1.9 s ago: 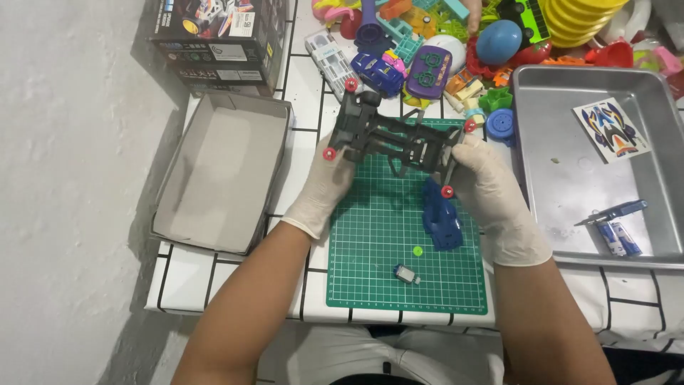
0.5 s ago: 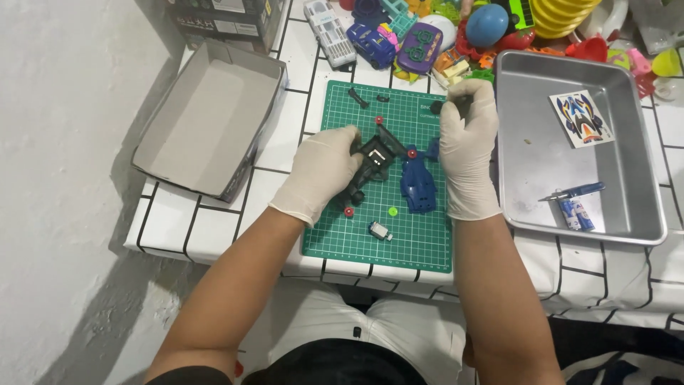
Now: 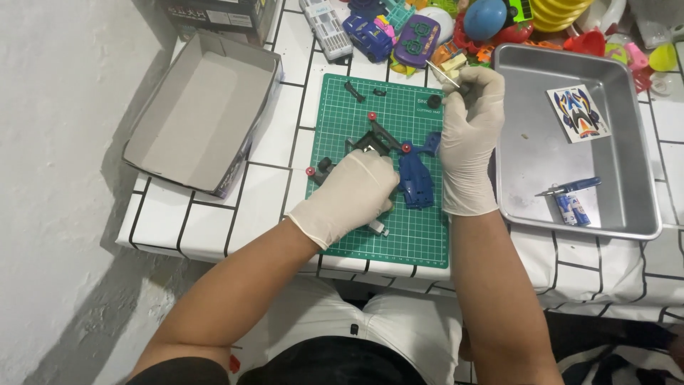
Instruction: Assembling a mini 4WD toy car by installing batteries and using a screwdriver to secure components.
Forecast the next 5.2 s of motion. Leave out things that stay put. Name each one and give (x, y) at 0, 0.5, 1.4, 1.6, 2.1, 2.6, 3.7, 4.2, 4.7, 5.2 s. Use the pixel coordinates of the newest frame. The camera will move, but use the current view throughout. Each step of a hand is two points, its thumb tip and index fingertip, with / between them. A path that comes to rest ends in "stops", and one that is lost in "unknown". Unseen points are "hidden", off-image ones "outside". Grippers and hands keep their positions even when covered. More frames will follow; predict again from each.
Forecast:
black toy car chassis with red rollers: (361, 153) (361, 153) (361, 153) (361, 153) (361, 153) (344, 158) (350, 155) stops
metal axle with black wheel: (453, 82) (422, 107) (403, 137) (404, 147) (406, 174) (398, 173) (381, 159) stops
left hand: (380, 198)/(374, 194) (385, 198)/(380, 200) (363, 186)/(366, 179) (359, 146)/(357, 137) (358, 124)/(365, 119) (360, 129)/(366, 125) (362, 136)/(366, 133) stops
right hand: (456, 96)/(462, 75) (427, 97)/(420, 91) (415, 133)/(406, 129) (412, 161)/(411, 134) (408, 186)/(417, 170) (400, 188)/(406, 170) (390, 178)/(391, 168) (392, 175)/(387, 167) stops

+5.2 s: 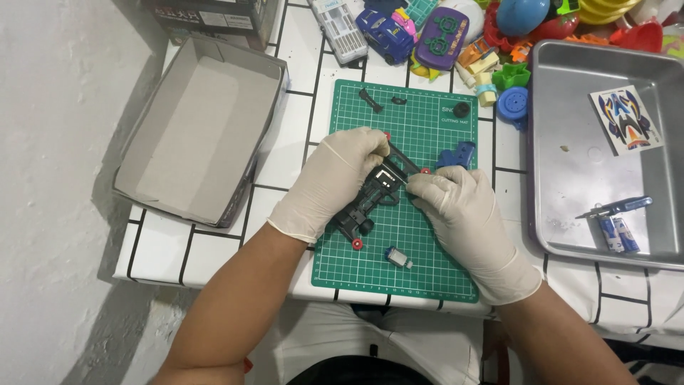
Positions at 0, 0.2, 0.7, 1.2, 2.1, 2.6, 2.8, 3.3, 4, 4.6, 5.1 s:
black toy car chassis with red rollers: (371, 192) (372, 192) (375, 191) (376, 189) (361, 156) (361, 141) (366, 138) (380, 144) (376, 147) (383, 153) (384, 142)
small green gear: hidden hidden (381, 158) (381, 157) hidden hidden hidden hidden hidden (379, 130) (369, 116)
metal axle with black wheel: (400, 178) (400, 177) (401, 179) (400, 174) (407, 121) (403, 115) (405, 115) (409, 122) (409, 125) (409, 132) (400, 112)
left hand: (381, 159)/(387, 157) (382, 158)/(388, 157) (378, 158)/(392, 153) (378, 157)/(380, 157) (372, 114)/(375, 100) (375, 111)/(370, 95) (375, 111)/(372, 96) (381, 119)/(377, 108) (382, 117)/(379, 108) (389, 131)/(391, 115) (380, 131)/(380, 102)
right hand: (418, 197)/(408, 191) (416, 196)/(408, 189) (415, 199)/(412, 188) (412, 200)/(414, 185) (423, 133)/(418, 109) (414, 123)/(421, 101) (418, 125)/(423, 99) (424, 129)/(431, 103) (417, 131)/(425, 109) (419, 126)/(420, 122) (444, 113)/(430, 110)

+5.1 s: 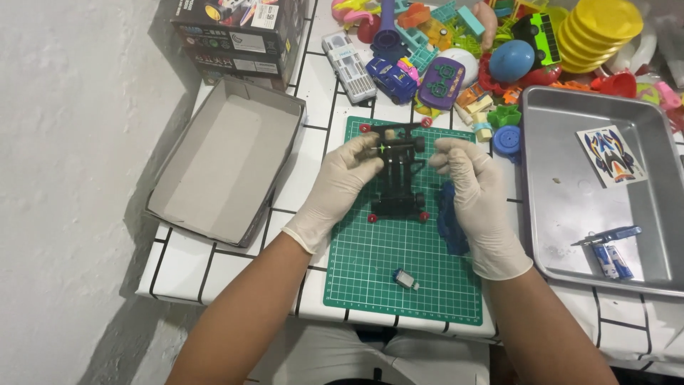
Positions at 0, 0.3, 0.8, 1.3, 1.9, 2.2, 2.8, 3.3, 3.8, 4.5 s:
black toy car chassis with red rollers: (398, 171) (389, 148) (424, 158) (396, 184) (371, 146) (366, 145) (369, 147) (371, 148) (371, 149) (377, 151)
small green gear: (381, 149) (361, 133) (393, 172) (392, 217) (386, 176) (383, 174) (385, 175) (386, 177) (386, 178) (388, 184)
metal axle with black wheel: (408, 145) (383, 117) (395, 138) (372, 204) (362, 176) (360, 177) (362, 177) (364, 179) (365, 180) hidden
black wheel: (461, 143) (461, 143) hidden hidden (450, 143) (408, 171) (408, 173) (403, 178) (402, 178) (401, 184)
left hand: (391, 162)/(391, 136) (374, 149)/(364, 118) (380, 152)/(393, 132) (404, 178)/(415, 163) (348, 128)/(378, 137) (356, 125)/(378, 124) (359, 125)/(380, 123) (365, 128)/(383, 129) (368, 130)/(389, 127) (388, 145)/(393, 131)
right hand: (447, 147)/(434, 144) (404, 179)/(423, 133) (450, 156)/(456, 114) (464, 133)/(450, 130) (445, 151)/(446, 132) (407, 179)/(405, 156) (407, 182)/(401, 160) (405, 190)/(402, 159) (405, 183)/(407, 159) (403, 183)/(405, 166)

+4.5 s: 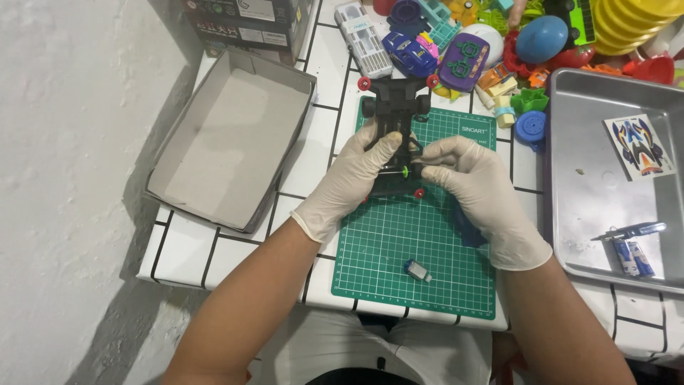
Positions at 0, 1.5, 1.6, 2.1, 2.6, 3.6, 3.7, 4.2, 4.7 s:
black toy car chassis with red rollers: (395, 135) (386, 134) (386, 134) (401, 146) (409, 148) (408, 144) stops
small green gear: (405, 171) (401, 165) (401, 165) (411, 181) (416, 182) (417, 178) (416, 177) hidden hidden
metal axle with black wheel: hidden (377, 167) (377, 166) (385, 178) (391, 179) (392, 178) (391, 177) hidden hidden
black wheel: (417, 171) (412, 164) (412, 164) (422, 182) (428, 182) (428, 178) (427, 177) hidden hidden
small silver and blue motor: (417, 269) (415, 268) (415, 268) (453, 193) (455, 139) (475, 139) (472, 140) (409, 176) (408, 178)
left hand: (408, 129)/(413, 113) (387, 124)/(401, 123) (374, 119)/(400, 126) (393, 128)/(419, 143) (398, 130)/(422, 130) (398, 132)/(424, 129) (399, 131)/(422, 135) (397, 128)/(421, 134) (396, 128)/(420, 140)
right hand: (419, 171)/(422, 152) (416, 283)/(416, 264) (409, 276)/(408, 273) (447, 212)/(442, 192) (465, 135)/(446, 122) (478, 139)/(457, 129) (474, 145)/(457, 131) (411, 180)/(408, 157) (409, 178)/(407, 160)

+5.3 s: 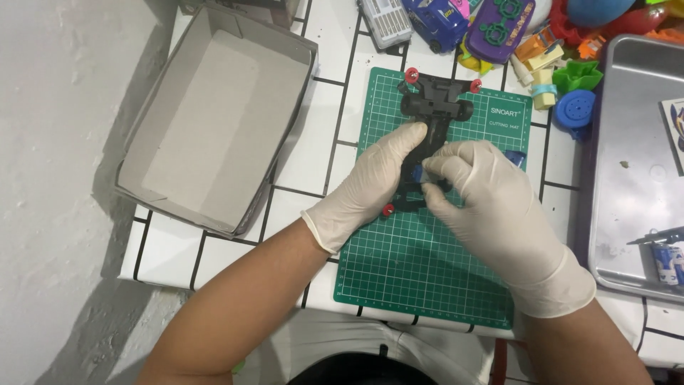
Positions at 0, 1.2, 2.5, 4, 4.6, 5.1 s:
black toy car chassis with red rollers: (431, 139) (428, 135) (441, 118) (448, 167) (447, 181) (431, 188)
small green gear: hidden hidden hidden (450, 206) (455, 217) (446, 220)
small silver and blue motor: (424, 173) (415, 168) (437, 153) hidden (448, 204) (432, 209)
left hand: (422, 125)/(447, 133) (421, 116)/(449, 138) (454, 158)/(461, 116) (469, 208)/(476, 139) (420, 111)/(432, 105) (403, 117)/(411, 97)
right hand: (431, 183)/(431, 168) (423, 177)/(429, 162) (449, 148)/(484, 92) (477, 146)/(488, 107) (473, 155)/(474, 121) (457, 156)/(452, 128)

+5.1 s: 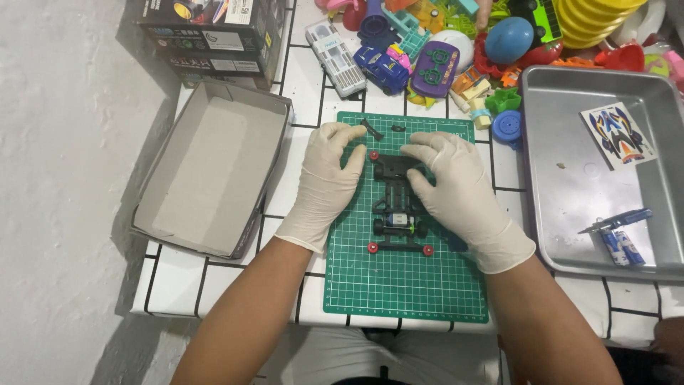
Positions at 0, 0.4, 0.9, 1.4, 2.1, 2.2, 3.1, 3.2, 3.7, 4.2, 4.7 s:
blue and white AA battery: (628, 247) (628, 247) (628, 247) (628, 247) (628, 247) (628, 247) (621, 240) (616, 239) (446, 188) (398, 189) (390, 192)
left hand: (361, 145)/(365, 130) (359, 135)/(365, 124) (361, 130)/(372, 120) (368, 127)/(384, 120) (367, 126)/(382, 124) (357, 130)/(368, 126) (388, 156)/(389, 139) (392, 171)/(392, 145) (386, 180)/(394, 152) stops
right hand: (410, 171)/(402, 150) (463, 138)/(443, 121) (489, 129)/(473, 108) (454, 138)/(437, 123) (451, 142)/(442, 126) (479, 136)/(466, 119) (616, 248)/(625, 257) (602, 247)/(618, 244) (449, 203)/(441, 162) (400, 201)/(406, 190) (395, 210)/(390, 199)

